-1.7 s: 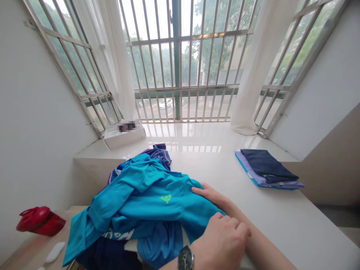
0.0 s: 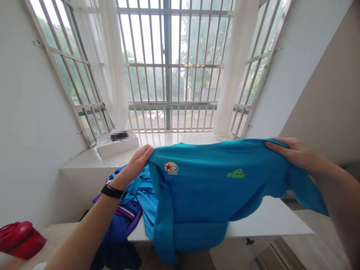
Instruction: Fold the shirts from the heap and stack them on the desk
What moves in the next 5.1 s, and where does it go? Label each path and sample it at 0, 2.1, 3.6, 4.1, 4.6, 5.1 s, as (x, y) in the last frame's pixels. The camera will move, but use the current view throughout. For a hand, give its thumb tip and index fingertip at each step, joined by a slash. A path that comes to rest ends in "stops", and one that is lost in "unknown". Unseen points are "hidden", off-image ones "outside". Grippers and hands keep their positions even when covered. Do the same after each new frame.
turquoise T-shirt with green logo: (208, 187) (207, 198) (186, 197) (186, 197) (188, 204) (186, 201)
left hand: (153, 148)/(153, 155) (162, 177)/(161, 171) (160, 166)/(163, 161) (183, 174)/(177, 166) (185, 181)/(178, 171) (181, 171)/(175, 168)
right hand: (264, 144)/(260, 144) (248, 140)/(247, 141) (203, 161)/(202, 158) (193, 172)/(195, 167) (191, 179)/(195, 170) (193, 170)/(195, 166)

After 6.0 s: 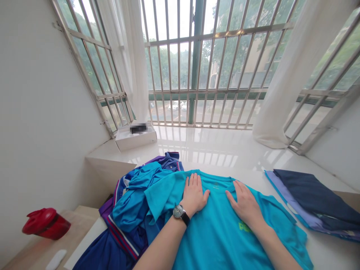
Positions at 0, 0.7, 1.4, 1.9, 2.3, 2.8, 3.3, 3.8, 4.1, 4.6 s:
turquoise T-shirt with green logo: (214, 232) (214, 232) (214, 232) (214, 232) (215, 250) (221, 255) (222, 253) (221, 243) (219, 245) (221, 241)
right hand: (228, 191)/(233, 182) (228, 193)/(234, 184) (227, 194)/(234, 183) (227, 193)/(234, 183) (226, 193)/(233, 182) (227, 194)/(232, 183) (234, 197)/(234, 183) (227, 201)/(229, 186) (230, 198)/(231, 181) (260, 201)/(262, 195)

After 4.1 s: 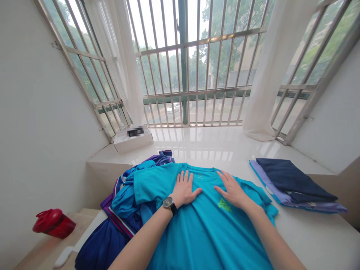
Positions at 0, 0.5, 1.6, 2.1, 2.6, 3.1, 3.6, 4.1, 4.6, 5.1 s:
turquoise T-shirt with green logo: (204, 224) (208, 222) (209, 222) (212, 227) (211, 222) (211, 223) stops
left hand: (202, 189)/(192, 173) (200, 187)/(194, 176) (232, 184)/(229, 174) (235, 192)/(230, 178) (234, 188)/(229, 175) (229, 180)/(224, 167) (197, 203)/(189, 184) (199, 204)/(191, 184) unknown
right hand: (216, 186)/(218, 172) (243, 187)/(246, 182) (243, 185)/(245, 185) (283, 202)/(286, 207) (302, 186)/(303, 192) (293, 189)/(295, 185) (254, 196)/(255, 185) (224, 211)/(228, 193) stops

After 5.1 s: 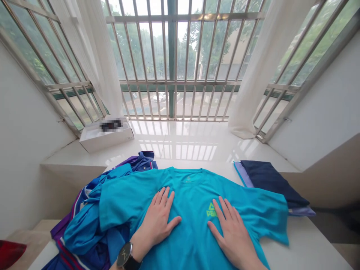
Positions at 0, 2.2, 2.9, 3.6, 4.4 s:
turquoise T-shirt with green logo: (191, 229) (194, 243) (190, 246) (195, 252) hidden
left hand: (179, 217)/(176, 192) outside outside (127, 214)/(125, 197) (169, 181)/(167, 175)
right hand: (208, 221)/(212, 200) outside outside (244, 254)/(242, 234) unknown

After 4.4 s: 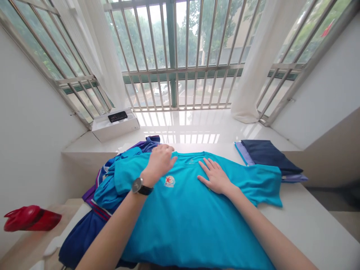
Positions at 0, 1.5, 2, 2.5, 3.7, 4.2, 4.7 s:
left hand: (174, 156)/(172, 152) (201, 173)/(200, 160) (201, 172)/(200, 161) (201, 172)/(200, 161) (220, 162)/(217, 163) (214, 158)/(213, 159) (229, 163)/(225, 161)

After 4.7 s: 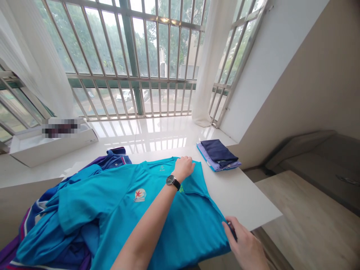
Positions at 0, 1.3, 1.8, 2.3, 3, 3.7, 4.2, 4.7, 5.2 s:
turquoise T-shirt with green logo: (166, 214) (161, 217) (161, 217) (161, 219) (167, 204) (166, 199) (168, 197) (168, 191) (166, 193)
left hand: (194, 163)/(191, 163) (195, 161)/(192, 161) (194, 159)/(191, 159) (180, 162)/(180, 157) (166, 167)/(163, 158) (163, 159)/(161, 153) (175, 152)/(172, 154) stops

